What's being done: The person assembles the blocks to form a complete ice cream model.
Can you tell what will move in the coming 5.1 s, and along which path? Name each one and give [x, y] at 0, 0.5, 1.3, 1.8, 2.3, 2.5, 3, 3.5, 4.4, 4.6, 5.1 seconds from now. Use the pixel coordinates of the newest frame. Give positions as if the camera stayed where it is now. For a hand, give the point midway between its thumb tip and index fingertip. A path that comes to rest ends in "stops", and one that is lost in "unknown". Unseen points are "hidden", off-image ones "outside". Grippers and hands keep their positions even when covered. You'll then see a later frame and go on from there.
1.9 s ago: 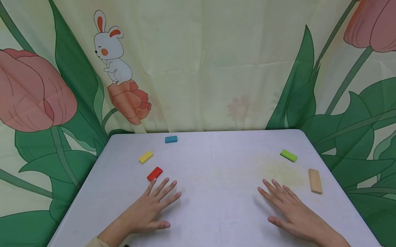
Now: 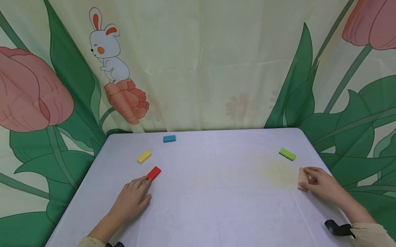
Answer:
plain wooden block: [303, 179] [290, 181] [270, 184] [257, 187] [244, 188] [240, 189] [232, 191] [226, 192] [220, 193] stops
red block: [153, 174] [153, 174] [156, 173] [158, 172] [162, 171] [163, 170] [165, 170] [172, 167] [187, 164] [190, 164] [199, 163]
left hand: [152, 190] [152, 189] [153, 189] [154, 188] [157, 186] [157, 185] [159, 184] [166, 180] [181, 175] [184, 175] [192, 173]
right hand: [305, 177] [293, 178] [273, 182] [259, 184] [245, 185] [241, 185] [234, 188] [227, 189] [221, 190] stops

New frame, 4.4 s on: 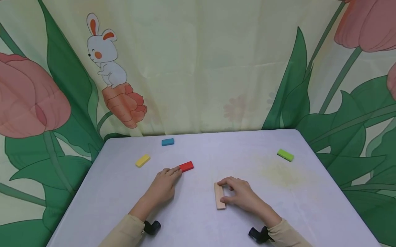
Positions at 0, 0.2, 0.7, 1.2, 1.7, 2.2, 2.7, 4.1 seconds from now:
red block: [186, 167] [189, 167] [198, 166] [203, 166] [211, 168] [212, 169] [212, 169] [215, 177]
left hand: [180, 178] [183, 178] [191, 176] [197, 176] [204, 178] [203, 173] [203, 169] [209, 178]
right hand: [221, 193] [220, 193] [220, 193] [220, 193] [219, 193] [222, 180] [228, 160] [229, 170]

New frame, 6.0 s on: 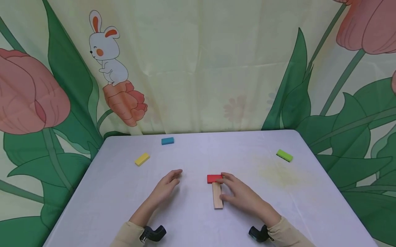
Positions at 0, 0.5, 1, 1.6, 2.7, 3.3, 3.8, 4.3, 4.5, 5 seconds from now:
yellow block: [142, 159] [142, 159] [143, 158] [144, 157] [155, 157] [165, 159] [172, 159] [180, 160] [183, 160] [193, 162]
left hand: [182, 175] [160, 168] [149, 166] [146, 166] [158, 167] [166, 169] [174, 169] [182, 169] [184, 169] [195, 171]

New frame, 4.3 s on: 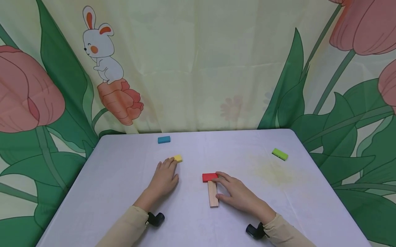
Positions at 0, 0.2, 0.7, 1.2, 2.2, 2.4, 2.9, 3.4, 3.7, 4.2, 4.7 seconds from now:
yellow block: [176, 158] [179, 159] [189, 161] [200, 163] [208, 166] [209, 166] [208, 167] [209, 168] stops
left hand: [178, 168] [180, 168] [191, 170] [201, 172] [204, 168] [199, 165] [202, 169] [203, 171] [203, 173] [205, 175] [212, 182]
right hand: [216, 189] [216, 189] [216, 189] [216, 189] [219, 182] [223, 171] [222, 169] [222, 171] [221, 173] [222, 175] [223, 175]

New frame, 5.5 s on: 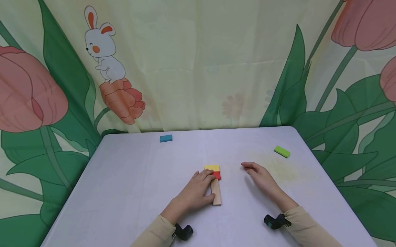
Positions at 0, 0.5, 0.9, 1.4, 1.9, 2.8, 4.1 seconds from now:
green block: [282, 152] [282, 152] [282, 152] [282, 152] [281, 151] [276, 153] [259, 152]
right hand: [248, 167] [268, 161] [284, 155] [296, 153] [293, 154] [287, 154] [269, 152]

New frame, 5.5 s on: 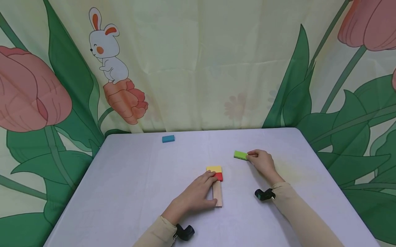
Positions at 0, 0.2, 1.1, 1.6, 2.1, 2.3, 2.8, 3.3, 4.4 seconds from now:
green block: [241, 155] [239, 156] [227, 157] [219, 158] [215, 159] [214, 160] [213, 160] [213, 160] [213, 163]
right hand: [250, 155] [248, 156] [236, 156] [227, 157] [223, 158] [223, 157] [226, 155] [226, 159] [226, 162]

